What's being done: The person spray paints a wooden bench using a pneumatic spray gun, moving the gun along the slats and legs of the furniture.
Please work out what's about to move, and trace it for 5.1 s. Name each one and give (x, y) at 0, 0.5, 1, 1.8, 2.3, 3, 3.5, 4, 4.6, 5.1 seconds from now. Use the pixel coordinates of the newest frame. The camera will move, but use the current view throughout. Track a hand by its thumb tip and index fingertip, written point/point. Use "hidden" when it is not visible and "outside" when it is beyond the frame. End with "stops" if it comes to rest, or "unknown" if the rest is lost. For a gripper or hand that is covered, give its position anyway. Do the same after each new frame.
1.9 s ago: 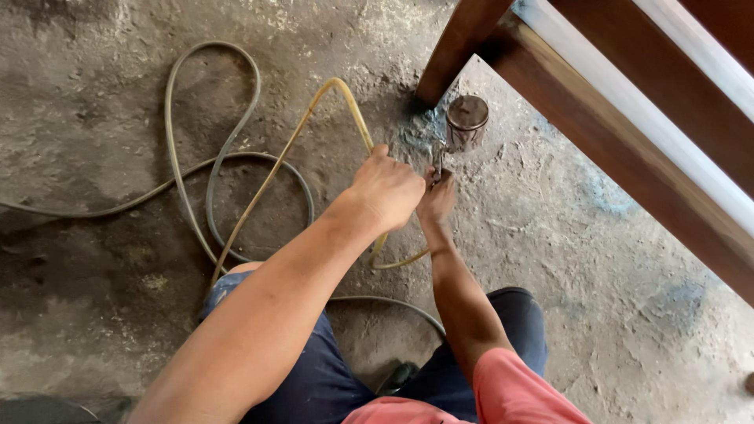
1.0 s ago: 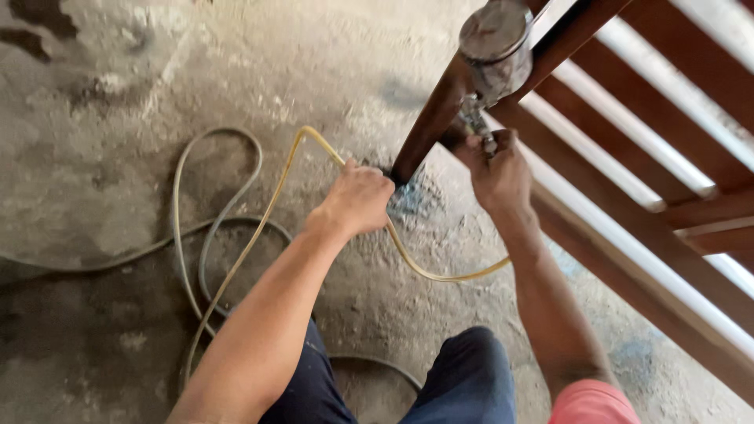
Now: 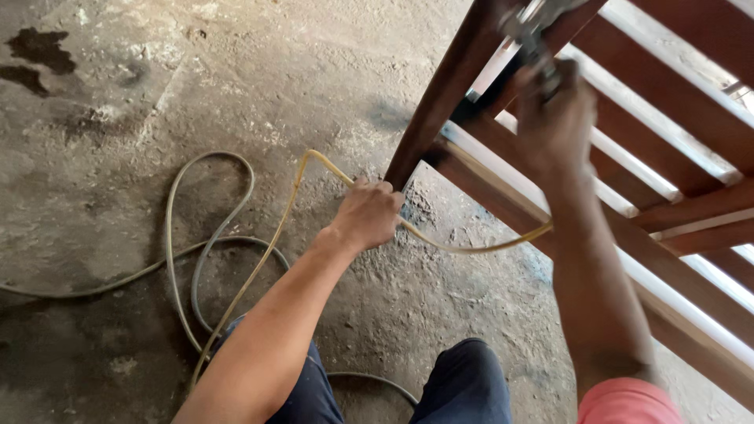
metal spray gun with paint cup: (536, 35) (439, 133) (398, 184) (583, 40) (605, 61) (486, 186) (599, 37) (553, 59) (513, 80) (457, 141)
yellow air hose: (342, 175) (350, 183) (353, 187) (351, 173) (347, 180) (384, 253) (354, 182) (343, 188) (333, 201) (333, 202)
left hand: (395, 213)/(391, 215) (387, 231)/(387, 227) (386, 240)/(382, 236) (416, 217)/(406, 208) (421, 207)/(402, 212) (420, 183)/(412, 201) (421, 245)/(397, 216) (404, 222)/(391, 226) (377, 224)/(380, 224) (380, 232)/(375, 234)
right hand: (531, 66)/(541, 69) (429, 173)/(448, 175) (405, 215)/(417, 219) (580, 65)/(591, 72) (616, 99)/(593, 89) (489, 240)/(468, 245) (598, 61)/(594, 81) outside/(671, 33) (502, 119)/(516, 132) (448, 180)/(466, 186)

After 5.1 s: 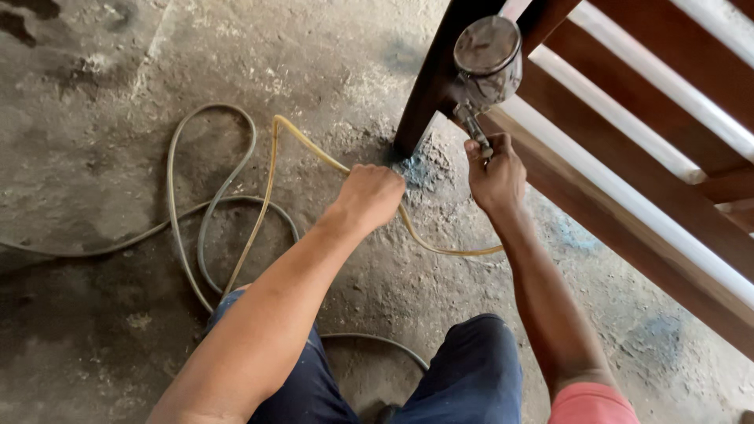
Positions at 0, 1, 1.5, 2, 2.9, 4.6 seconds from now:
metal spray gun with paint cup: (481, 92) (421, 142) (499, 57) (612, 12) (391, 120) hidden
yellow air hose: (337, 165) (336, 170) (340, 158) (344, 162) (321, 171) (330, 151)
left hand: (389, 198)/(384, 200) (392, 210)/(383, 211) (397, 197)/(394, 196) (404, 193)/(399, 198) (369, 210)/(370, 208) (413, 154)/(403, 158)
right hand: (468, 139)/(488, 146) (417, 176)/(435, 180) (483, 116)/(503, 122) (587, 55)/(587, 62) (379, 158)/(401, 156) outside

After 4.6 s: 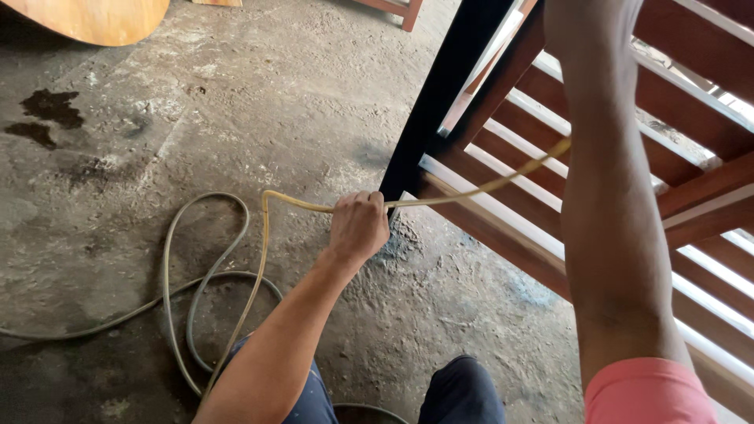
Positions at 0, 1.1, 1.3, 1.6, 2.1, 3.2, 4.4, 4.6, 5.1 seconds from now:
metal spray gun with paint cup: hidden hidden hidden (485, 105) (446, 186) (553, 261) (432, 188) (462, 211) (434, 228)
yellow air hose: (320, 208) (327, 211) (323, 210) (325, 211) (325, 210) (328, 215) (327, 217) (329, 220) (341, 227)
left hand: (385, 208)/(377, 212) (380, 217)/(379, 220) (380, 220)/(378, 224) (377, 225)/(375, 232) (375, 242)/(368, 243) (373, 242)/(371, 241) (366, 253)/(362, 256) (366, 254)/(363, 258) (374, 261)/(375, 261)
right hand: outside/(570, 0) (565, 32)/(564, 74) (553, 46)/(561, 70) (478, 138)/(495, 143) (429, 222)/(434, 235) (512, 281)/(504, 282) (416, 224)/(416, 226) (437, 245)/(432, 247) (423, 248)/(416, 245)

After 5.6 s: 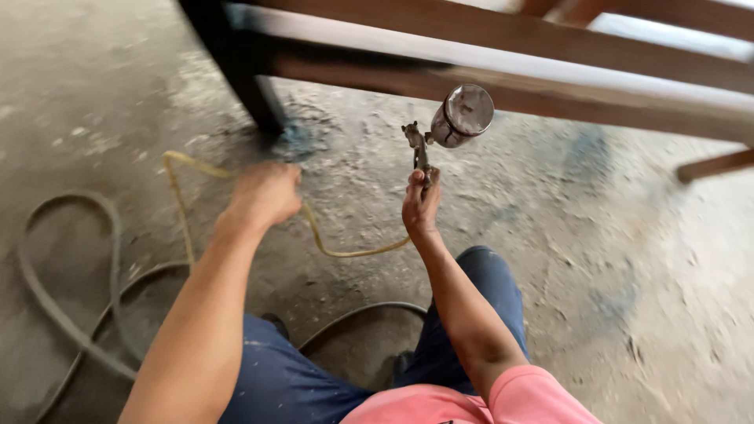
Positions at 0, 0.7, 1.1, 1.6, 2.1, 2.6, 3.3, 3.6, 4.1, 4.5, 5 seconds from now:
metal spray gun with paint cup: (441, 134) (559, 193) (651, 301) outside (723, 243) (662, 214) (720, 205) (694, 200) (666, 227) (663, 221) (667, 220)
yellow air hose: (223, 173) (376, 208) (404, 171) (525, 227) (550, 204) (565, 201) (573, 195) (573, 196) (609, 204) (625, 201) (617, 200)
left hand: (292, 197)/(294, 186) (376, 199)/(372, 188) (456, 234)/(452, 224) (587, 275)/(584, 265) (591, 246)/(580, 238) (594, 230)/(591, 232) (606, 225)/(603, 226) (612, 226)/(605, 227) (658, 243)/(663, 241) (665, 245)/(664, 244) (655, 243)/(658, 243)
right hand: (420, 169)/(413, 179) (526, 226)/(543, 217) (601, 313)/(622, 312) outside (694, 250)/(671, 256) (638, 224)/(636, 226) (681, 216)/(683, 221) (660, 212)/(660, 220) (621, 258)/(620, 255) (623, 256)/(623, 253) (625, 249)/(624, 247)

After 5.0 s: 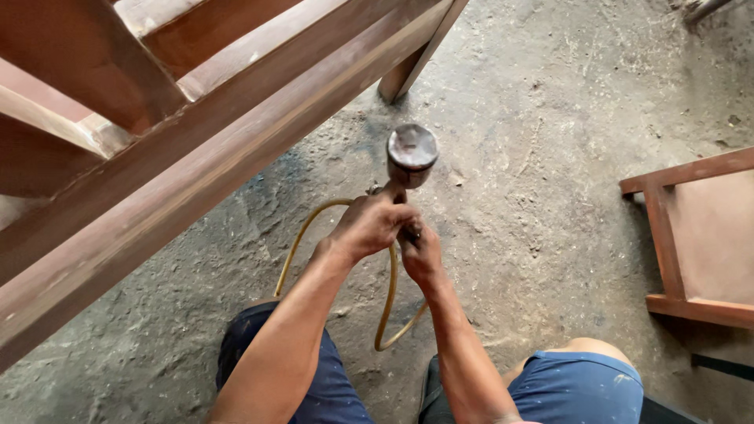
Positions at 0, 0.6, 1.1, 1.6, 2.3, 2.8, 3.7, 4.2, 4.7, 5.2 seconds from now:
metal spray gun with paint cup: (409, 172) (467, 135) (420, 128) (434, 121) (408, 124) (416, 100) (414, 120) (486, 106) (527, 92) (503, 95)
yellow air hose: (338, 203) (291, 212) (307, 213) (300, 207) stops
left hand: (409, 221)/(412, 218) (379, 218)/(356, 224) (368, 255)/(362, 241) (352, 225)/(357, 226) (357, 228)/(357, 229) (349, 231)/(357, 228) (353, 227)/(361, 227) (365, 218)/(362, 217) (370, 210)/(366, 213) (377, 209)/(370, 210)
right hand: (400, 228)/(398, 224) (434, 179)/(439, 175) (404, 164)/(415, 168) (411, 162)/(421, 161) (399, 163)/(412, 160) (397, 141)/(407, 146) (396, 153)/(406, 161) (449, 156)/(443, 152) (480, 149)/(486, 152) (465, 157)/(470, 142)

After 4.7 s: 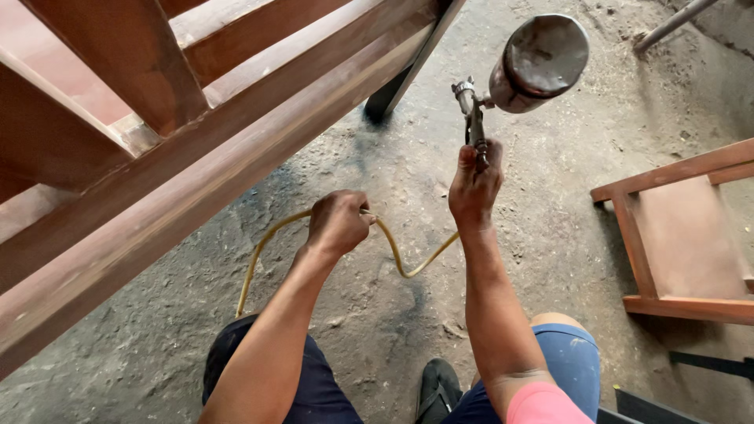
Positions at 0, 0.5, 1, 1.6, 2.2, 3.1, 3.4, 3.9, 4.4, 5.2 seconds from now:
metal spray gun with paint cup: (505, 94) (485, 96) (498, 88) (531, 56) outside outside outside (518, 36) outside outside
yellow air hose: (299, 216) (301, 214) (301, 210) (305, 207) (303, 216) (312, 200) (314, 199) (316, 201) stops
left hand: (369, 214)/(365, 217) (376, 211)/(369, 213) (377, 207)/(370, 209) (387, 201)/(376, 199) (390, 200)/(377, 191) (406, 184)/(397, 178) (405, 190)/(398, 180) (403, 194)/(396, 185) (406, 191)/(399, 181) (396, 191)/(389, 181)
right hand: (468, 146)/(473, 151) (456, 153)/(459, 141) (462, 138)/(462, 141) (492, 122)/(483, 127) (544, 29)/(535, 61) outside (585, 55)/(577, 79) (487, 103)/(499, 122) (601, 46)/(597, 64) outside/(628, 12)

